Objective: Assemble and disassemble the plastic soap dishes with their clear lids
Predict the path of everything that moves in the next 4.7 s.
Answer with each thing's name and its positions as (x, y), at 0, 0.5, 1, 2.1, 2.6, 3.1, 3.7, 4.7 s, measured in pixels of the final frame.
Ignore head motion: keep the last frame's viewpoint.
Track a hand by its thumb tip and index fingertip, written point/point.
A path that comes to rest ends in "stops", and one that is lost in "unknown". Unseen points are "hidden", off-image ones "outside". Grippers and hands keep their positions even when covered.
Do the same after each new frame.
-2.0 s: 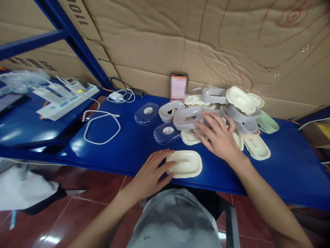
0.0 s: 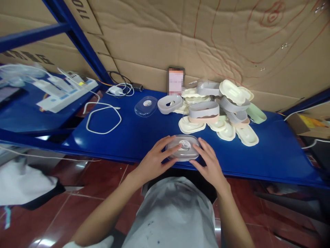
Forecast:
grey slotted soap dish: (184, 150) (183, 150) (183, 150) (139, 129) stops
clear lid with sticker: (184, 145) (183, 146) (183, 146) (138, 125) stops
cream soap dish base: (226, 131) (226, 131) (226, 131) (227, 129) (216, 147) (196, 147) (189, 158) hidden
green slotted soap dish: hidden hidden hidden hidden (224, 126) (224, 126) (219, 133) (191, 149)
left hand: (175, 158)/(182, 146) (175, 160)/(181, 147) (175, 158)/(181, 147) (143, 137)/(140, 124) (177, 161)/(183, 152) (179, 164)/(187, 153) (178, 165)/(179, 163) (180, 165)/(186, 155)
right hand: (192, 161)/(194, 144) (193, 161)/(192, 147) (193, 160)/(191, 145) (212, 142)/(217, 131) (215, 160)/(213, 153) (210, 159)/(207, 151) (220, 150)/(222, 144) (196, 172)/(194, 163)

